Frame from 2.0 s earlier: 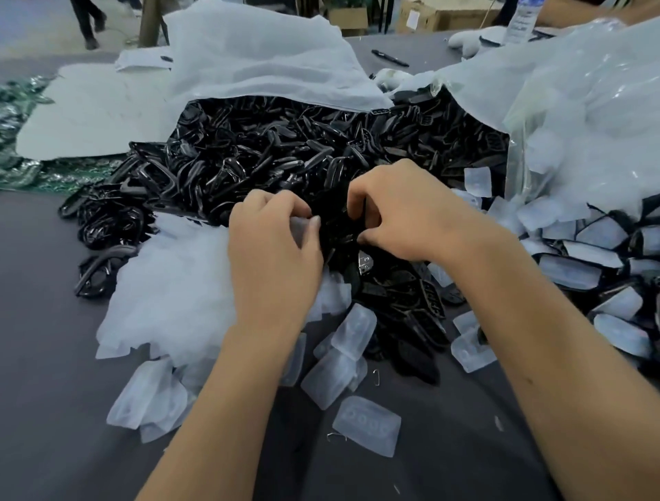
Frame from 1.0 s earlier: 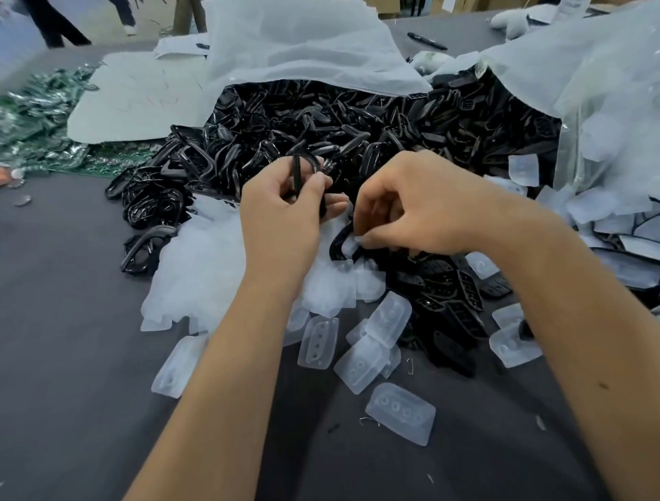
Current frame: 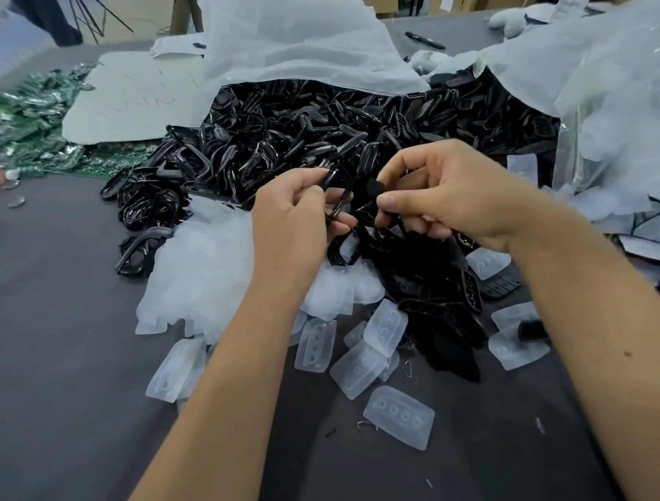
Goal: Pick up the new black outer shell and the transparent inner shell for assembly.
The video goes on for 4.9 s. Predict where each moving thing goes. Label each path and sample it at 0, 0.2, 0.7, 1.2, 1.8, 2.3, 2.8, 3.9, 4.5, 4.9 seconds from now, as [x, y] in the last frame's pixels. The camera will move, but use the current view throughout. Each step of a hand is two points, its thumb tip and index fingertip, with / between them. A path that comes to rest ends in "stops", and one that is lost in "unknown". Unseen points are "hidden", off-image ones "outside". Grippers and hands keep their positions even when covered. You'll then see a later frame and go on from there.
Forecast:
black outer shell frame: [336, 196] [329, 185] [338, 187] [333, 190] [339, 193] [342, 193] [337, 196] [340, 195] [350, 201] [336, 185]
black button insert: [377, 192] [373, 189] [378, 188] [376, 172] [374, 166] [366, 167] [346, 185] [350, 195] [360, 200] [343, 183]
left hand: [310, 198]/[329, 173] [322, 203]/[340, 180] [339, 192]/[336, 178] [312, 203]/[332, 173] [316, 187]/[321, 182] [319, 188]/[322, 184] [303, 187]/[324, 184] [334, 190]/[330, 189] [351, 197]/[340, 198] [331, 186]/[316, 185]
right hand: [382, 205]/[384, 198] [379, 207]/[377, 194] [379, 208]/[394, 200] [389, 171]/[379, 167] [383, 170]/[379, 161] [376, 167]/[386, 171] [359, 179]/[367, 197] [357, 195]/[360, 188] [376, 193]/[381, 190] [382, 300]/[363, 293]

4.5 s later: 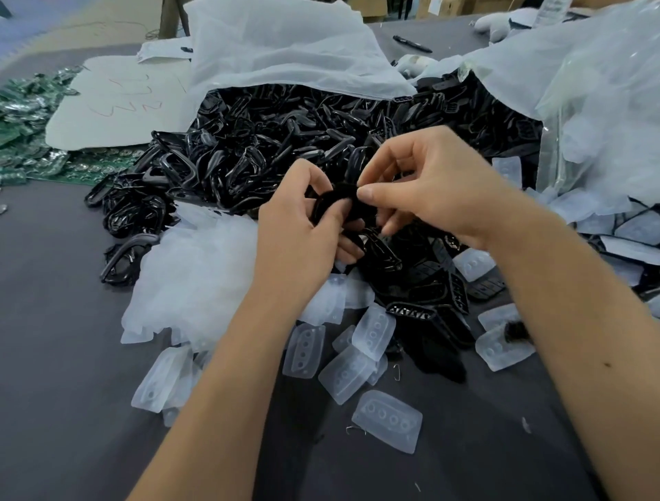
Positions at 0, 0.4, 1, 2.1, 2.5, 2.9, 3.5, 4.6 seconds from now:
black outer shell frame: [338, 205] [324, 189] [319, 193] [324, 197] [326, 195] [324, 195] [331, 197] [333, 193]
black button insert: [348, 204] [330, 186] [329, 192] [334, 195] hidden hidden hidden hidden
translucent inner shell: [373, 331] [373, 331] [367, 253] [367, 188] [347, 186] [341, 190] stops
left hand: [339, 200]/[327, 201] [318, 190]/[304, 189] [320, 190]/[310, 188] [319, 195]/[329, 182] [300, 185]/[330, 179] [298, 187]/[330, 180] [307, 188]/[335, 184] [327, 193]/[323, 182]
right hand: [363, 196]/[368, 193] [371, 303]/[351, 296] [361, 247]/[362, 236] [372, 182]/[373, 183] [352, 175]/[363, 185] [346, 176]/[357, 186] [339, 182]/[357, 189] [343, 186]/[350, 186]

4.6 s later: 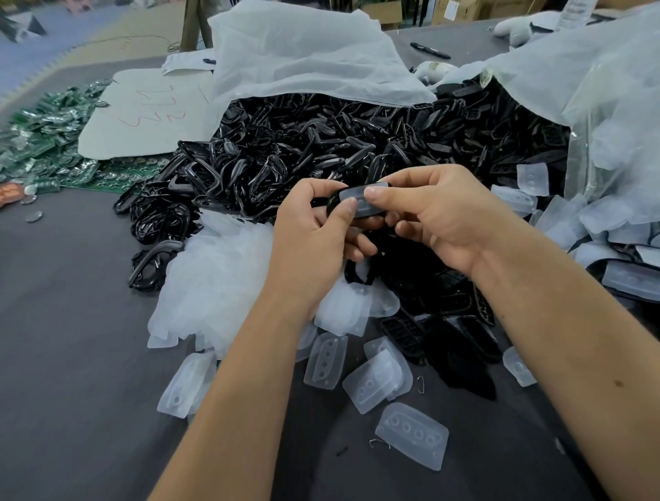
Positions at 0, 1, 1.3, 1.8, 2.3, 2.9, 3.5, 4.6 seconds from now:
black outer shell frame: [355, 201] [345, 192] [346, 192] [348, 201] [348, 202] [350, 205] [351, 205] [343, 195]
translucent inner shell: [361, 200] [348, 189] [349, 189] [354, 200] [353, 201] [353, 204] [355, 205] [349, 193]
left hand: [348, 202]/[344, 190] [340, 199]/[329, 197] [343, 202]/[332, 199] [339, 194]/[334, 196] [334, 199]/[337, 205] [335, 206]/[340, 201] [339, 203]/[345, 201] [348, 199]/[356, 195]
right hand: [365, 194]/[372, 195] [367, 182]/[374, 184] [365, 180]/[373, 181] [365, 180]/[366, 193] [367, 191]/[361, 187] [371, 197]/[359, 191] [357, 194]/[359, 185] [368, 185]/[363, 185]

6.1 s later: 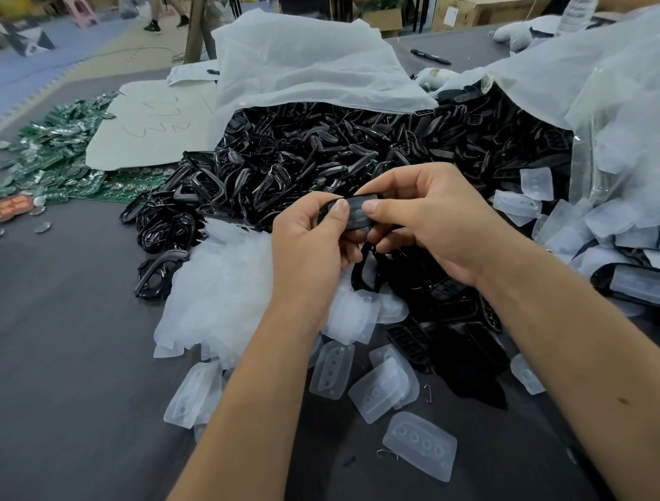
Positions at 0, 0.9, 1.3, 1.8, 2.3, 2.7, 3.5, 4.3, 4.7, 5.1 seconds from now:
black outer shell frame: [351, 213] [351, 214] [347, 188] [352, 197] [359, 200] [379, 200] [367, 212] [394, 205] [615, 194] outside
black button insert: hidden hidden [352, 189] [356, 199] [364, 204] hidden hidden hidden hidden hidden
translucent inner shell: [356, 213] [353, 213] hidden hidden hidden hidden [371, 212] [395, 205] [617, 194] outside
left hand: [339, 206]/[358, 214] [337, 207]/[358, 205] [332, 188]/[348, 202] [339, 194]/[352, 198] [347, 201]/[356, 193] [325, 180]/[360, 214] [356, 210]/[359, 205] [366, 204]/[371, 196] [570, 188]/[572, 186] outside/[643, 201]
right hand: [367, 209]/[362, 204] [368, 222]/[358, 210] [367, 185]/[363, 191] [372, 205]/[365, 191] [389, 210]/[372, 186] [390, 196]/[371, 185] [384, 206]/[383, 202] [407, 204]/[406, 182] [612, 225]/[623, 183] outside

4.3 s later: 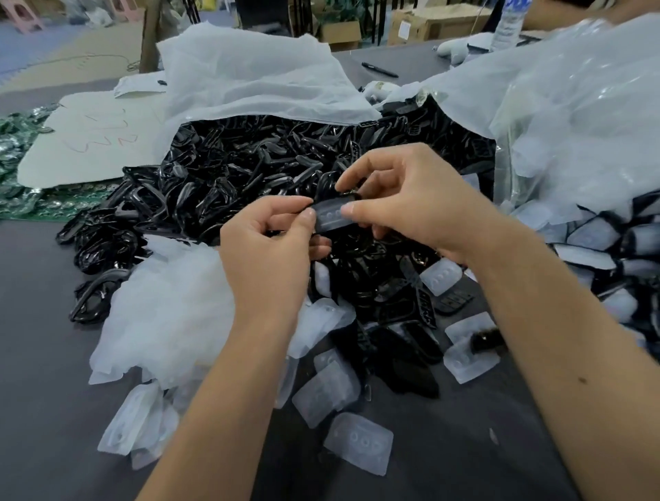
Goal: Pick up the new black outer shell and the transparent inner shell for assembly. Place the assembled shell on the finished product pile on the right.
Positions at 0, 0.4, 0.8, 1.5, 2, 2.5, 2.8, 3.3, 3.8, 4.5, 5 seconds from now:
black outer shell frame: [333, 214] [522, 197] [595, 249] hidden hidden hidden hidden hidden hidden hidden hidden
translucent inner shell: [333, 214] [524, 197] [600, 249] hidden hidden hidden hidden hidden hidden hidden hidden
black outer shell frame: hidden hidden hidden hidden [321, 209] [323, 213] [319, 208] [270, 202] [293, 210] [283, 222] [281, 223]
left hand: [307, 214]/[311, 207] [487, 193]/[487, 191] [564, 199]/[549, 202] [289, 249]/[297, 238] [281, 226]/[288, 211] [284, 217]/[293, 211] [328, 234]/[308, 196] [282, 208]/[259, 161] [286, 230]/[276, 192] [264, 218]/[284, 201] [262, 215]/[282, 205]
right hand: [345, 213]/[342, 192] [521, 225]/[527, 187] [631, 226]/[587, 189] [335, 247]/[323, 223] [344, 200]/[341, 201] [331, 179]/[334, 197] [323, 176]/[329, 194] [336, 267]/[356, 257] [362, 287]/[374, 262] [322, 233]/[328, 217] [315, 236]/[321, 218]

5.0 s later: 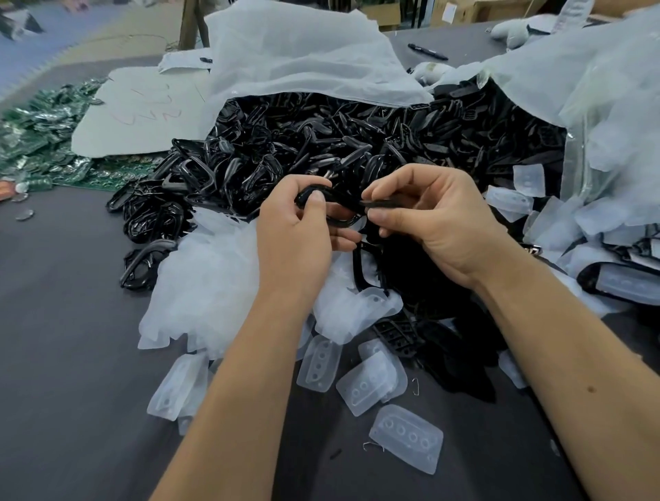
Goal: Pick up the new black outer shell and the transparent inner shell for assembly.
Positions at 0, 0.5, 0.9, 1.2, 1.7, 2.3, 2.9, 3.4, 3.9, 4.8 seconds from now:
black outer shell frame: [329, 205] [334, 204] [341, 206] [354, 214] [349, 208] [347, 209] [349, 208] [350, 206] [349, 206] [331, 191]
black button insert: [382, 204] [384, 199] [398, 175] [395, 171] [363, 199] [352, 204] [357, 203] [358, 205] [357, 205] [341, 190]
left hand: [310, 195]/[331, 186] [314, 198]/[336, 186] [318, 198]/[325, 190] [327, 200]/[330, 205] [323, 202]/[326, 206] [325, 200]/[325, 207] [338, 210]/[324, 208] [342, 210]/[328, 208] [343, 209]/[323, 209] [325, 192]/[303, 192]
right hand: [367, 220]/[377, 201] [371, 215]/[385, 205] [390, 185]/[383, 171] [392, 183]/[391, 164] [372, 197]/[367, 194] [359, 201]/[362, 198] [357, 202]/[379, 194] [362, 206]/[368, 205] [365, 207]/[363, 197] [361, 305]/[362, 293]

